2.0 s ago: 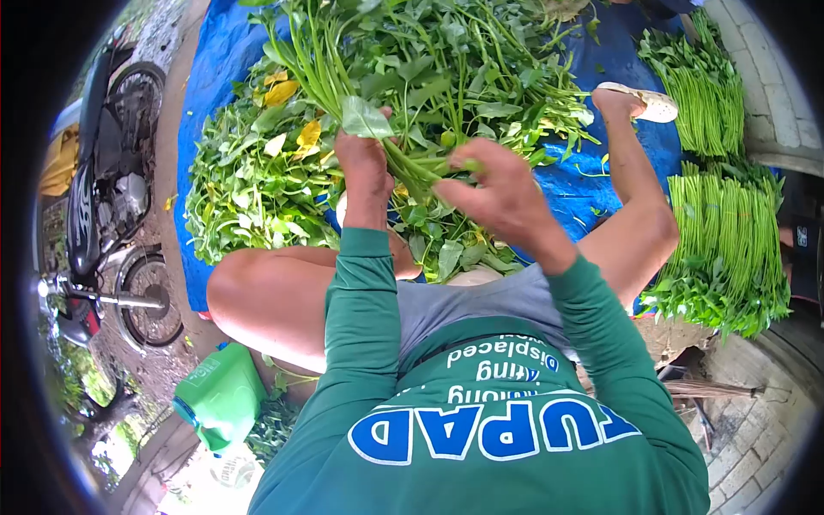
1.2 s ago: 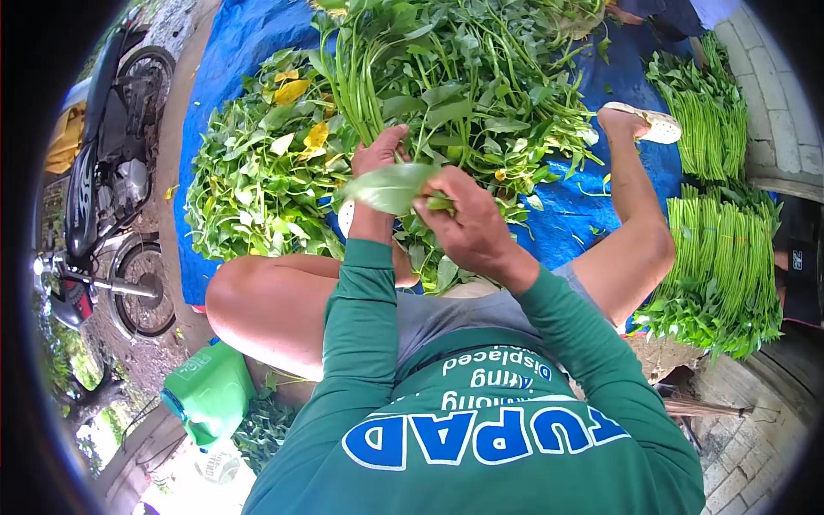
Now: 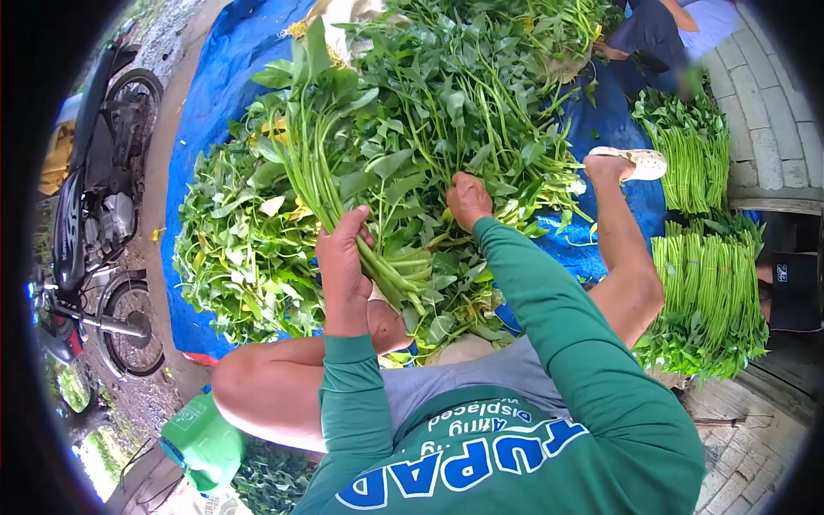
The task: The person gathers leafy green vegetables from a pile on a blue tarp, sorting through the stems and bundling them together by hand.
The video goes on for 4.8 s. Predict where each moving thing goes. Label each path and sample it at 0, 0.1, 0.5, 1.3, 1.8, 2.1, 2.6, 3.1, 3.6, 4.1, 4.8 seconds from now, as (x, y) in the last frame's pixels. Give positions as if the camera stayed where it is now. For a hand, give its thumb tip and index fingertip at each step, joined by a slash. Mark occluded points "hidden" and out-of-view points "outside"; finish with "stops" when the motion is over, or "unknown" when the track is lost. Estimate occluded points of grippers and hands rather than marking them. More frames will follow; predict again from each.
bunch of water spinach stems: (319, 193) (319, 193) (329, 190) (353, 192) (396, 201) (393, 199) (405, 222) (337, 204) (364, 200) (388, 202) (399, 202)
water spinach stem: (457, 135) (457, 128) (449, 128) (500, 137) (497, 133) (524, 135) (414, 221) hidden hidden hidden hidden
water spinach stem: hidden hidden hidden hidden hidden hidden hidden (453, 173) (499, 173) (524, 215) (535, 187)
left hand: (359, 207)/(359, 219) (355, 210)/(355, 221) (374, 220)/(362, 222) (394, 218)/(386, 221) (436, 224)/(427, 226) (436, 220)/(426, 223) (428, 236)/(440, 243) (369, 221)/(369, 221) (393, 219)/(394, 222) (419, 228)/(420, 233) (427, 223)/(431, 229)
right hand: (452, 186)/(457, 180) (459, 183)/(458, 180) (445, 186)/(447, 178) (525, 205)/(522, 178) (520, 207)/(521, 180) (552, 196)/(550, 174) (433, 265)/(431, 252) (452, 217)/(460, 211) (510, 206)/(509, 194) (556, 240)/(542, 236) (529, 238)/(527, 216)

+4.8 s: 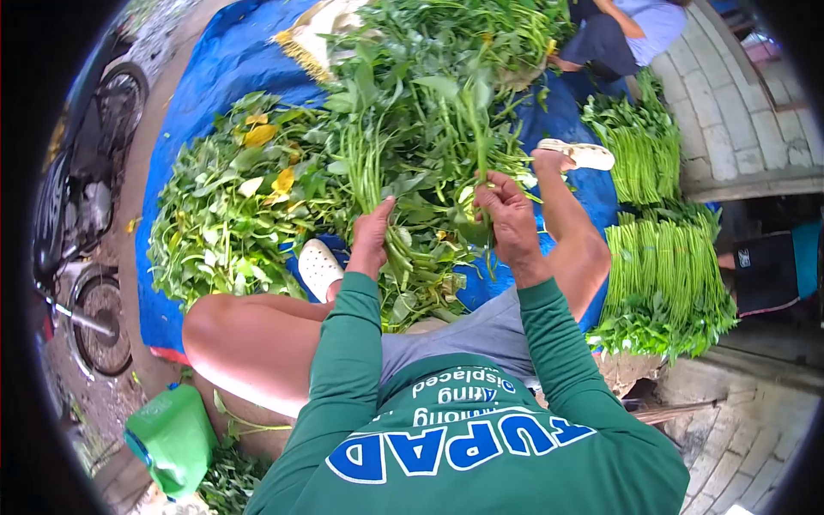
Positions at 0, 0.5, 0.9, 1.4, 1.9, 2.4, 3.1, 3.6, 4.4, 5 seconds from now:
bunch of water spinach stems: (367, 178) (369, 198) (368, 198) (374, 186) (371, 181) (379, 188) (367, 174) (311, 168) (313, 166) (349, 176)
water spinach stem: (482, 148) (387, 198) (379, 199) hidden hidden hidden hidden hidden hidden hidden
water spinach stem: hidden hidden hidden hidden (430, 137) (389, 172) hidden hidden hidden hidden
water spinach stem: hidden hidden hidden hidden hidden hidden hidden (412, 183) (422, 102) (470, 117)
left hand: (391, 196)/(394, 204) (386, 210)/(392, 222) (392, 217)/(392, 227) (401, 211)/(400, 214) (392, 199)/(392, 211) (406, 211)/(407, 216) (388, 200)/(389, 206) (341, 185)/(341, 193) (346, 178)/(346, 187) (381, 195)/(380, 201)
right hand: (478, 190)/(477, 174) (394, 232)/(396, 237) (387, 241)/(393, 249) (390, 187)/(391, 185) (424, 159)/(432, 158) (389, 181)/(389, 180) (429, 249)/(425, 247) (428, 208)/(426, 209) (431, 112)/(424, 112) (480, 150)/(472, 144)

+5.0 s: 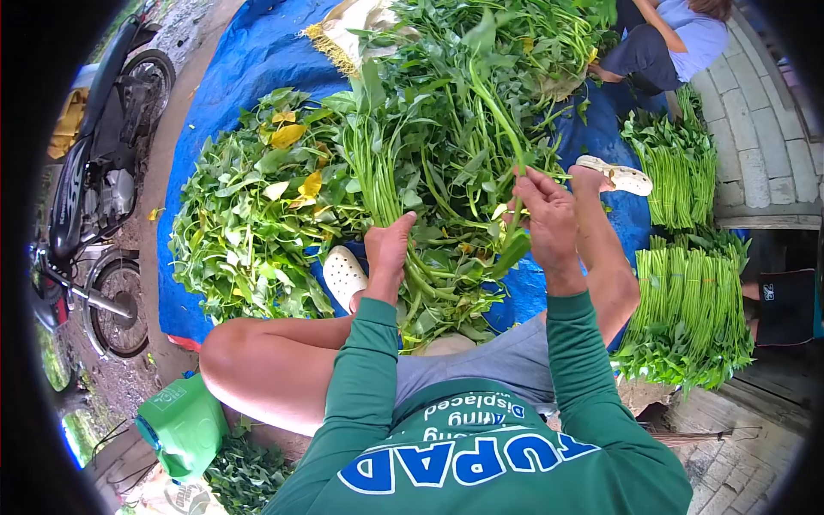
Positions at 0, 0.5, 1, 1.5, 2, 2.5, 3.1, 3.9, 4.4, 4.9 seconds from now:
bunch of water spinach stems: (379, 191) (396, 217) (406, 220) (392, 211) (342, 198) (337, 186) (354, 177) (384, 188) (413, 208) (413, 212)
water spinach stem: (512, 142) (425, 213) (425, 224) hidden hidden hidden hidden hidden hidden hidden
water spinach stem: hidden hidden hidden hidden hidden (431, 177) (498, 141) (529, 167) (434, 200) hidden
left hand: (412, 214)/(410, 219) (426, 236)/(429, 244) (428, 243)/(430, 249) (414, 238)/(413, 241) (373, 203)/(371, 209) (372, 204)/(372, 211) (386, 198)/(384, 205) (416, 216)/(413, 221) (436, 233)/(440, 235) (435, 248)/(438, 250)
right hand: (521, 180)/(513, 171) (446, 254)/(439, 258) (439, 263)/(436, 271) (419, 271)/(421, 276) (440, 301)/(439, 296) (442, 201)/(443, 199) (497, 135)/(490, 135) (532, 183)/(532, 169) (436, 216)/(437, 203) (430, 255)/(444, 226)

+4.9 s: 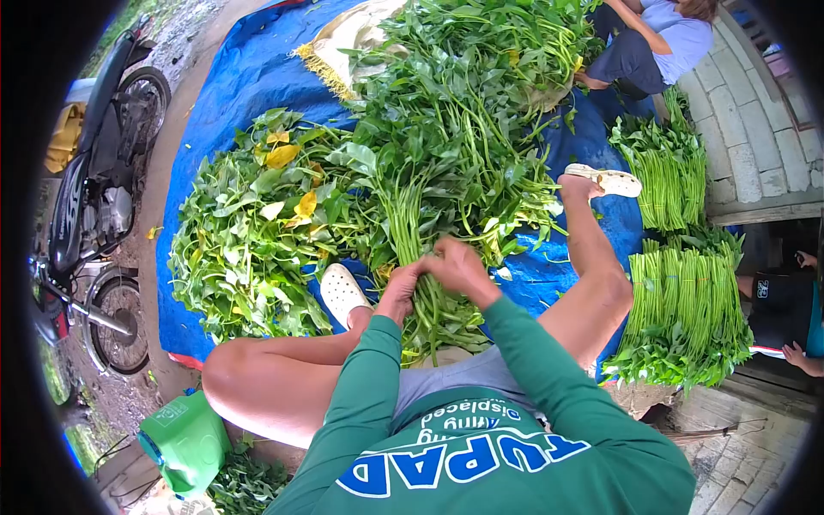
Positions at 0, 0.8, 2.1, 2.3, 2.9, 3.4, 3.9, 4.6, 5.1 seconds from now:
bunch of water spinach stems: (406, 229) (342, 202) (320, 188) (314, 197) (317, 204) (306, 209) (314, 212) (376, 210) (388, 234)
tangled clump of water spinach: hidden (475, 146) (526, 111) (527, 116) (457, 151) (443, 180) hidden hidden hidden
water spinach stem: hidden hidden hidden hidden hidden (450, 166) (447, 153) (494, 154) (471, 148)
left hand: (428, 263)/(431, 265) (377, 223)/(375, 225) (360, 222)/(357, 217) (354, 228)/(356, 227) (355, 229)/(358, 233) (341, 231)/(346, 234) (350, 225)/(353, 229) (406, 225)/(412, 231) (411, 243)/(419, 252)
right hand: (423, 270)/(436, 242) (453, 156)/(486, 123) (550, 126)/(542, 106) (554, 134)/(540, 114) (469, 198)/(498, 153) (449, 185)/(451, 189) (450, 171)/(450, 163) (499, 213)/(503, 192) (483, 211)/(487, 190)

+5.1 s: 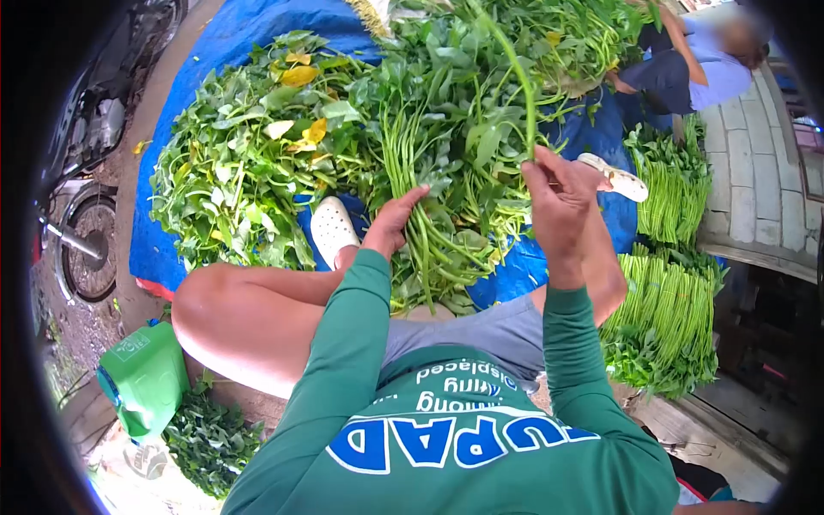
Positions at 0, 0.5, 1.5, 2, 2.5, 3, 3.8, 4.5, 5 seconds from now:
bunch of water spinach stems: (402, 174) (407, 176) (387, 147) (370, 125) (385, 126) (368, 124) (393, 129) (387, 123) (291, 124)
water spinach stem: (529, 103) (425, 165) hidden hidden hidden hidden hidden hidden hidden
left hand: (425, 187)/(429, 198) (425, 192)/(433, 202) (419, 176)/(415, 184) (400, 153)/(398, 165) (412, 149)/(411, 160) (398, 147)/(399, 156) (421, 156)/(422, 160) (420, 155)/(415, 153) (337, 143)/(332, 147)
right hand: (526, 166)/(533, 148) (441, 216)/(441, 208) (502, 94)/(504, 93) (477, 260)/(478, 254) (495, 266)/(502, 242) (484, 294)/(491, 278) (466, 267)/(462, 262) (427, 246)/(433, 222) (383, 218)/(372, 210)

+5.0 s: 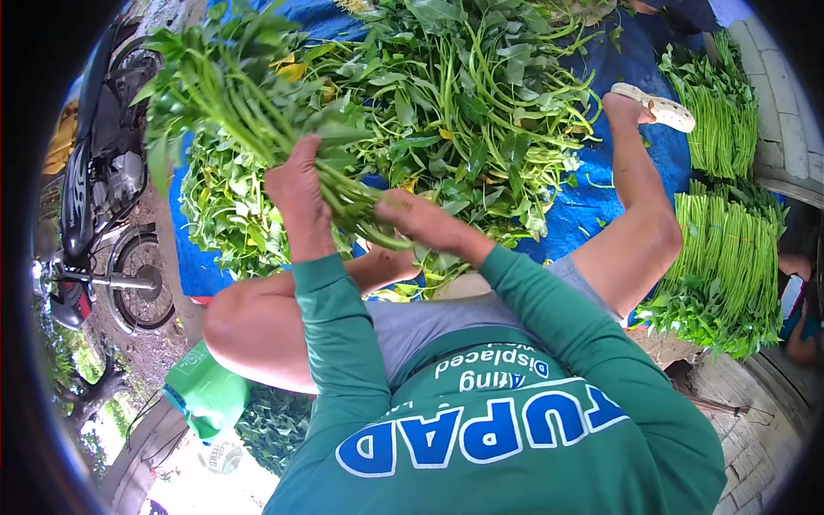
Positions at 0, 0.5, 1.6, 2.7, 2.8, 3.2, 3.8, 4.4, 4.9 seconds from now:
bunch of water spinach stems: (264, 135) (293, 118) (373, 121) (411, 140) (417, 138) (413, 137) (384, 129) (404, 123) (410, 130)
water spinach stem: hidden (447, 76) (499, 37) (438, 92) (434, 97) (431, 92) hidden hidden hidden
curved water spinach stem: hidden hidden hidden hidden hidden hidden (493, 42) outside outside
left hand: (315, 137)/(314, 142) (339, 131)/(341, 131) (417, 135)/(420, 137) (443, 173)/(435, 154) (447, 176)/(442, 159) (445, 174)/(440, 158) (419, 156)/(416, 151) (436, 162)/(437, 166) (441, 161)/(444, 167)
right hand: (386, 199)/(378, 192) (442, 111)/(455, 110) (518, 123)/(523, 94) (446, 98)/(441, 104) (432, 104)/(432, 106) (424, 84)/(434, 82) (517, 73)/(517, 67) (592, 24)/(588, 24) outside

